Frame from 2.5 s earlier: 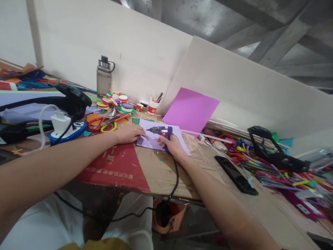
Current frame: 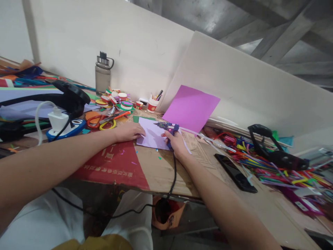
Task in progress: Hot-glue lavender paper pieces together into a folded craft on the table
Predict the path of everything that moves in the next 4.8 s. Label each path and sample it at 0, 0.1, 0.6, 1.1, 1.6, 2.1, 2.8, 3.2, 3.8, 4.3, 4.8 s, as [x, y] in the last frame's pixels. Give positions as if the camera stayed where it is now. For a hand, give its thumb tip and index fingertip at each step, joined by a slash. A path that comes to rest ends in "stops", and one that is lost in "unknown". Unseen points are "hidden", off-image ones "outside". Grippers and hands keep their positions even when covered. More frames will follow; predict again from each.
blue hot glue gun: [169, 127] [169, 127] [172, 124] [162, 130] [155, 133] [154, 133] [155, 133] [151, 132] [152, 133] [149, 133] [155, 133]
small lavender paper piece: [143, 135] [143, 135] [144, 129] [141, 128] [141, 126] stops
left hand: [140, 136]/[145, 137] [141, 136]/[145, 137] [142, 132]/[141, 133] [139, 129]/[140, 130] [139, 128]/[137, 129] [141, 127]/[139, 130] [141, 125]/[135, 129] stops
right hand: [165, 131]/[163, 134] [165, 131]/[163, 134] [168, 128]/[167, 133] [163, 135]/[163, 138] [154, 138]/[156, 134] [152, 137]/[155, 134] [153, 138]/[156, 135] [149, 137]/[153, 135] [151, 138]/[154, 135] [147, 137]/[151, 136] [153, 138]/[156, 136]

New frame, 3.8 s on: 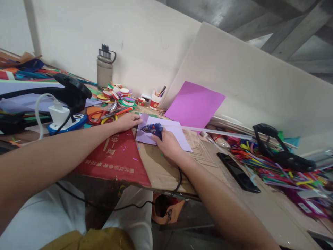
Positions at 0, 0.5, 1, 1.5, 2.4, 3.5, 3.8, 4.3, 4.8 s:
blue hot glue gun: [154, 129] [151, 129] [157, 130] [151, 129] [166, 125] [179, 126] stops
small lavender paper piece: [144, 120] [144, 120] [144, 120] [144, 121] [144, 121] [143, 133] stops
left hand: [143, 121]/[136, 125] [143, 121]/[137, 125] [143, 122]/[136, 125] [143, 122]/[136, 125] [142, 122]/[136, 126] [139, 134]/[143, 135] stops
right hand: [152, 134]/[156, 132] [149, 134]/[153, 132] [155, 135]/[158, 133] [150, 134]/[154, 132] [165, 129]/[163, 134] [175, 126]/[175, 128] stops

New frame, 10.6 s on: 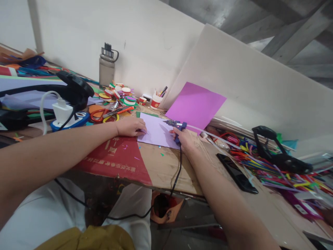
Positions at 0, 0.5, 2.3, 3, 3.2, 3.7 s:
blue hot glue gun: [177, 126] [177, 125] [164, 127] [154, 130] [153, 130] [156, 131]
small lavender paper piece: [144, 133] [144, 133] [143, 123] stops
left hand: [143, 134]/[145, 135] [143, 135]/[147, 135] [145, 123]/[142, 126] unknown
right hand: [173, 128]/[172, 130] [173, 128]/[172, 130] [164, 132]/[165, 137] [152, 135]/[155, 133] [151, 134]/[155, 133] [154, 135]/[157, 133]

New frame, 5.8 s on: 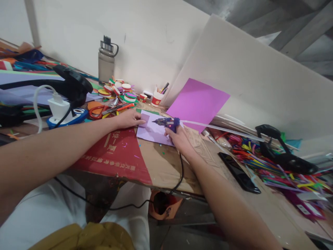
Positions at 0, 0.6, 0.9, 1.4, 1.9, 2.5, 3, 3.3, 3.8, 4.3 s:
small lavender paper piece: [145, 119] [143, 130] stops
left hand: [145, 123]/[142, 125] [142, 131]/[145, 132] [144, 131]/[144, 132] [143, 131]/[145, 131] [143, 130]/[146, 131] [144, 128]/[144, 128] [144, 130]/[142, 131] stops
right hand: [166, 127]/[166, 130] [172, 126]/[170, 130] [172, 127]/[172, 128] [173, 126]/[172, 128] [172, 127]/[172, 128] stops

